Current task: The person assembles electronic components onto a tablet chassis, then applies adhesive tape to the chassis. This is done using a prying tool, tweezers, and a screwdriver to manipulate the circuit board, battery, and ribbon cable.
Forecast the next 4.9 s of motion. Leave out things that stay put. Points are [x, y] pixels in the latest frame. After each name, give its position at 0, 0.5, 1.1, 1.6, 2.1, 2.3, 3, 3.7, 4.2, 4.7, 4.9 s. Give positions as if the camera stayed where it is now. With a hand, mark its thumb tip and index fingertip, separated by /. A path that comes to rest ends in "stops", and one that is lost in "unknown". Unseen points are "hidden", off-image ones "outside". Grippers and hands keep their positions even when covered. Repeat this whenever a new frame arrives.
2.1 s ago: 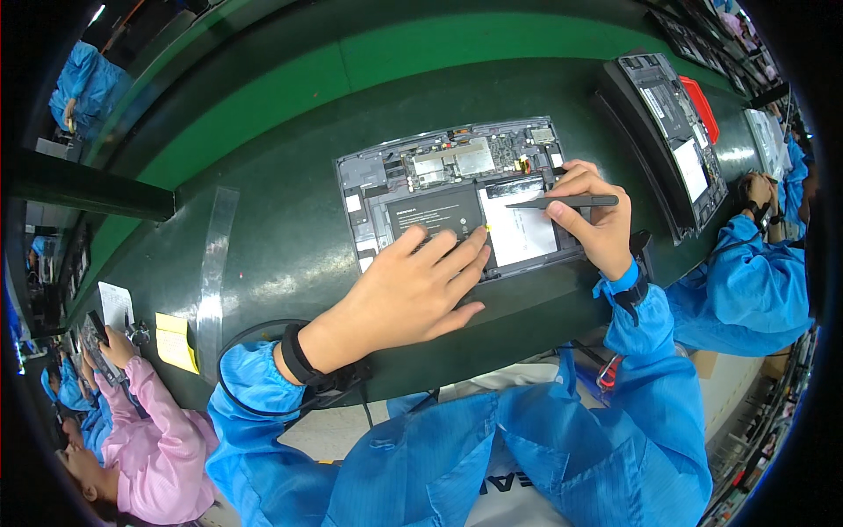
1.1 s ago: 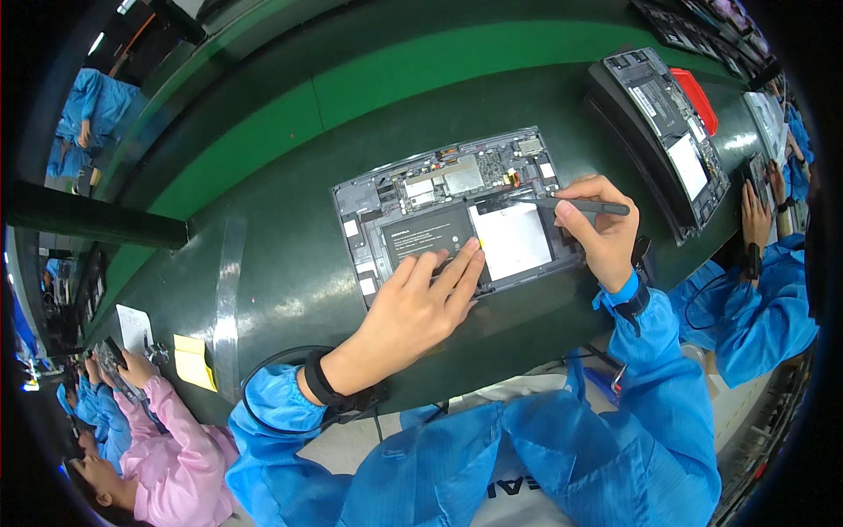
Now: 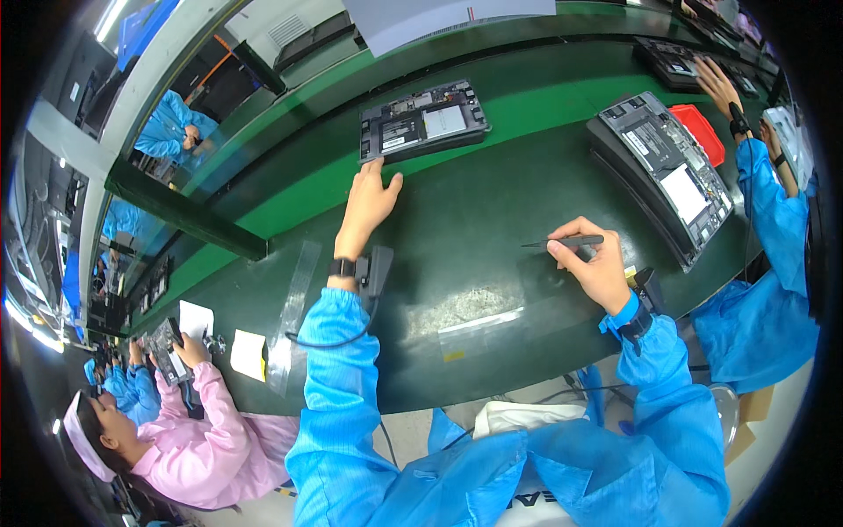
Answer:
black tweezers: [566, 241] [564, 308] [535, 336] [528, 353] [603, 274] [624, 266] [638, 294] [639, 283] [641, 292] stops
open tablet chassis with battery: [421, 121] [391, 125] stops
small yellow tape piece: [453, 356] [453, 356] [453, 356] [458, 345] [533, 287] [567, 268] [594, 256] [613, 247] [615, 250] [617, 252] hidden
left hand: [395, 175]/[381, 158] [481, 390]/[477, 349] [482, 390]/[474, 351] [469, 379]/[470, 350] [440, 374]/[446, 354] [409, 293]/[433, 296] [629, 60]/[621, 79] [628, 55]/[626, 59] [644, 43]/[626, 49] [641, 68]/[639, 62] [626, 57]/[626, 51]
right hand: [550, 244]/[552, 239] [542, 312]/[545, 305] [515, 345]/[521, 338] [510, 352]/[511, 335] [591, 279]/[593, 272] [610, 266]/[610, 260] [626, 287]/[631, 283] [624, 279]/[628, 275] [629, 283]/[630, 282] [641, 283]/[640, 284] [639, 283]/[637, 284]

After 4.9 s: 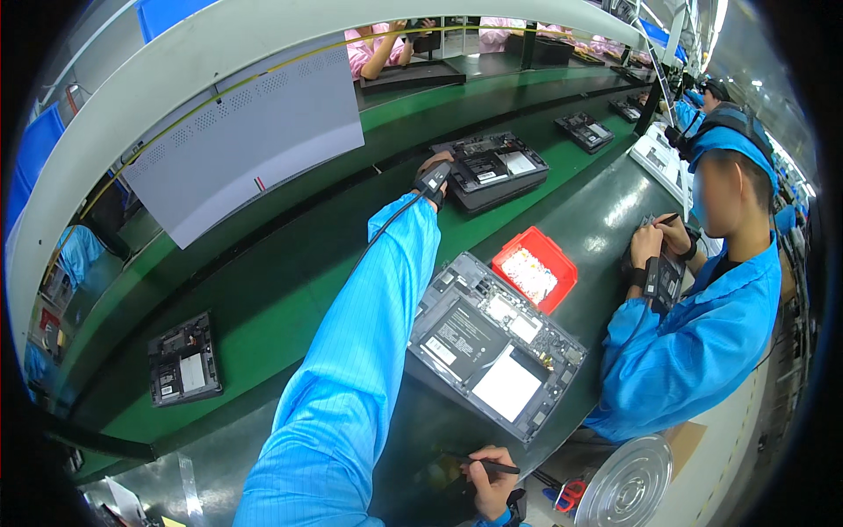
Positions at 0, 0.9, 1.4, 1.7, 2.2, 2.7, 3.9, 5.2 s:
black tweezers: [485, 464] [489, 453] [394, 500] outside [351, 370] [339, 392] [357, 418] [331, 442]
open tablet chassis with battery: [490, 162] [289, 235] [302, 407] [312, 437] [305, 459] stops
small yellow tape piece: hidden hidden hidden outside [341, 419] [340, 437] stops
left hand: [452, 166]/[453, 157] [222, 252]/[231, 253] [233, 437]/[243, 424] [237, 459]/[241, 446] [336, 466]/[322, 434] [342, 474]/[345, 457] [296, 470]/[291, 459] [315, 483]/[313, 465]
right hand: [473, 462]/[476, 456] [468, 452]/[469, 447] [381, 513]/[385, 507] outside [345, 378]/[345, 333] [331, 397]/[333, 343] [350, 424]/[363, 406] [336, 447]/[336, 439]

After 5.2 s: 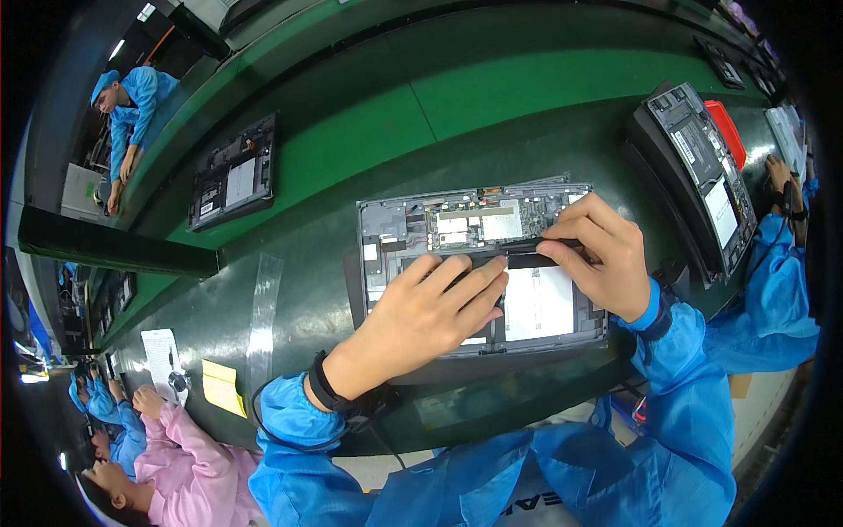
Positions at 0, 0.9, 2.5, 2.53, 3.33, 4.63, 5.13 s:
black tweezers: [537, 241] [537, 241] hidden hidden [495, 180] [542, 278] [584, 344]
left hand: [483, 312]/[499, 278] [484, 308]/[500, 275] [477, 373]/[497, 326] [475, 372]/[493, 328] [486, 352]/[490, 302] [494, 367]/[488, 281] [513, 404]/[524, 387]
right hand: [543, 250]/[550, 235] [541, 246]/[552, 232] [530, 213]/[543, 207] [527, 206]/[539, 199] [504, 229]/[502, 188] [532, 265]/[510, 248] [573, 394]/[548, 347]

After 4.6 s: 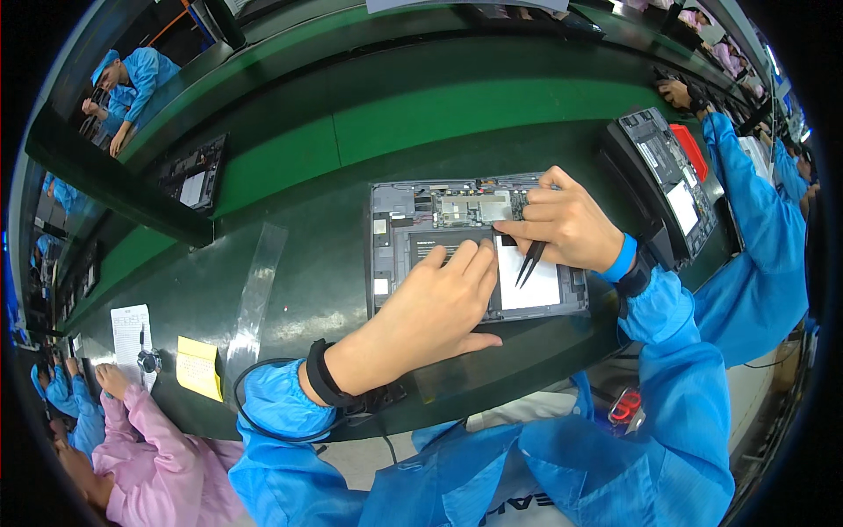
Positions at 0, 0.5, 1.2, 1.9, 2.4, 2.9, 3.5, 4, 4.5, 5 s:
black tweezers: [532, 257] [573, 315] [618, 391] [633, 316] [654, 291] [558, 258] [593, 249] [581, 277] [595, 278] [530, 203]
open tablet chassis with battery: [474, 250] [474, 250] [474, 250] [474, 250] [474, 250] [474, 250] [474, 250] [463, 235] [406, 93] [361, 110]
small yellow tape piece: hidden hidden hidden [589, 316] [596, 281] [499, 260] [498, 257] [497, 255] hidden hidden
left hand: [491, 341]/[487, 255] [516, 368]/[526, 347] [574, 392]/[583, 385] [567, 387]/[586, 340] [551, 398]/[562, 373] [480, 321]/[486, 288] [487, 330]/[506, 272] [364, 237]/[347, 204] [340, 83]/[335, 74] [480, 281]/[488, 247]
right hand: [523, 248]/[505, 230] [569, 361]/[547, 307] [595, 404]/[599, 384] [611, 321]/[613, 310] [628, 297]/[635, 278] [544, 270]/[542, 254] [586, 251]/[581, 240] [576, 276]/[569, 266] [588, 282]/[579, 269] [543, 210]/[550, 197]

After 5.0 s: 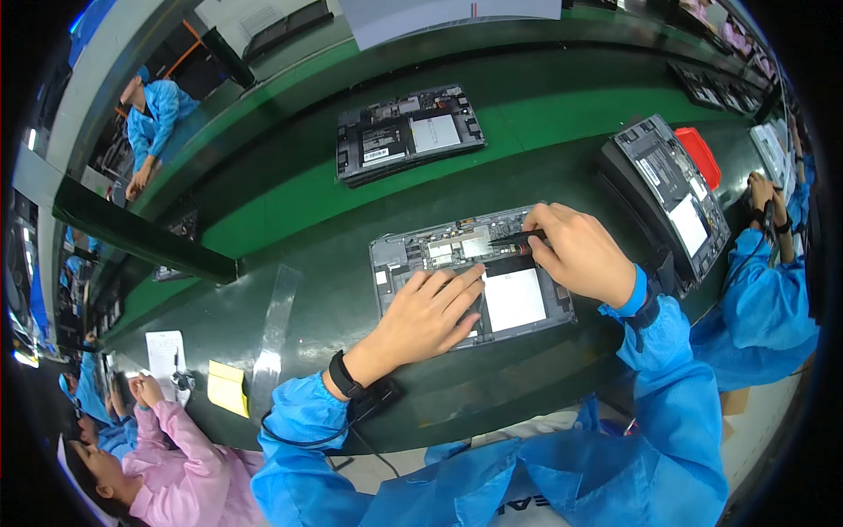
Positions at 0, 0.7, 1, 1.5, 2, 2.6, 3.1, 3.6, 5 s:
black tweezers: [519, 237] [513, 265] [514, 261] [510, 256] [546, 244] [519, 233] [496, 224] [506, 238] [560, 346]
left hand: [472, 315]/[478, 283] [468, 332]/[485, 294] [464, 329]/[485, 290] [465, 322]/[484, 286] [469, 317]/[483, 281] [472, 314]/[483, 280] [472, 312]/[483, 278] [477, 310]/[485, 276] [487, 337]/[477, 330]
right hand: [532, 243]/[539, 230] [519, 273]/[523, 255] [517, 270]/[522, 254] [518, 264]/[524, 251] [514, 254]/[524, 253] [515, 251]/[524, 251] [492, 250]/[495, 207] [495, 253]/[493, 217] [537, 347]/[542, 323]

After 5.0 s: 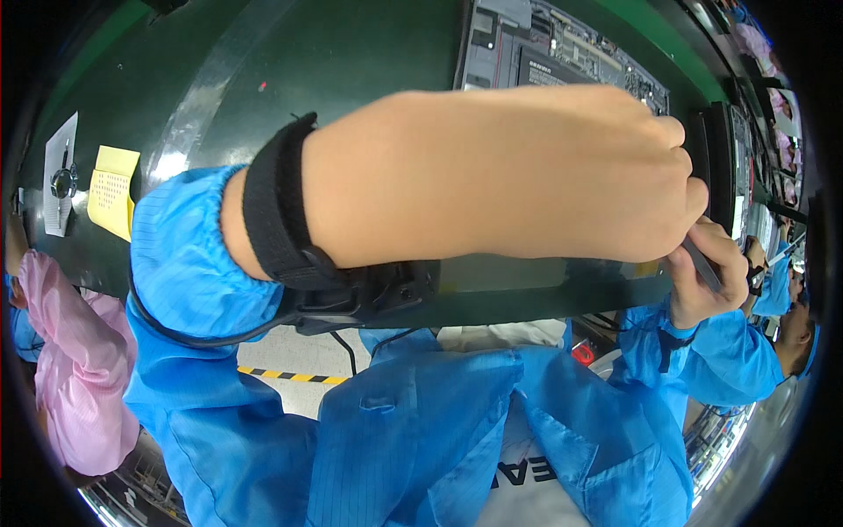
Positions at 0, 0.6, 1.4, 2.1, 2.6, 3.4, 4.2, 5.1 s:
black tweezers: [698, 261] [632, 289] [546, 316] [694, 286] [642, 183] [630, 184] [623, 183] [602, 194]
left hand: [616, 198]/[618, 182] [565, 218]/[577, 201] [516, 253]/[530, 234] [511, 268]/[529, 242] [520, 234]/[563, 176] [523, 227]/[558, 175] [514, 193]/[578, 159] [510, 197]/[567, 162]
right hand: [662, 246]/[686, 221] [542, 319]/[565, 293] [493, 317]/[519, 297] [679, 307]/[693, 273] [624, 189]/[630, 172] [610, 188]/[619, 171] [605, 188]/[615, 171] [603, 219]/[614, 190]

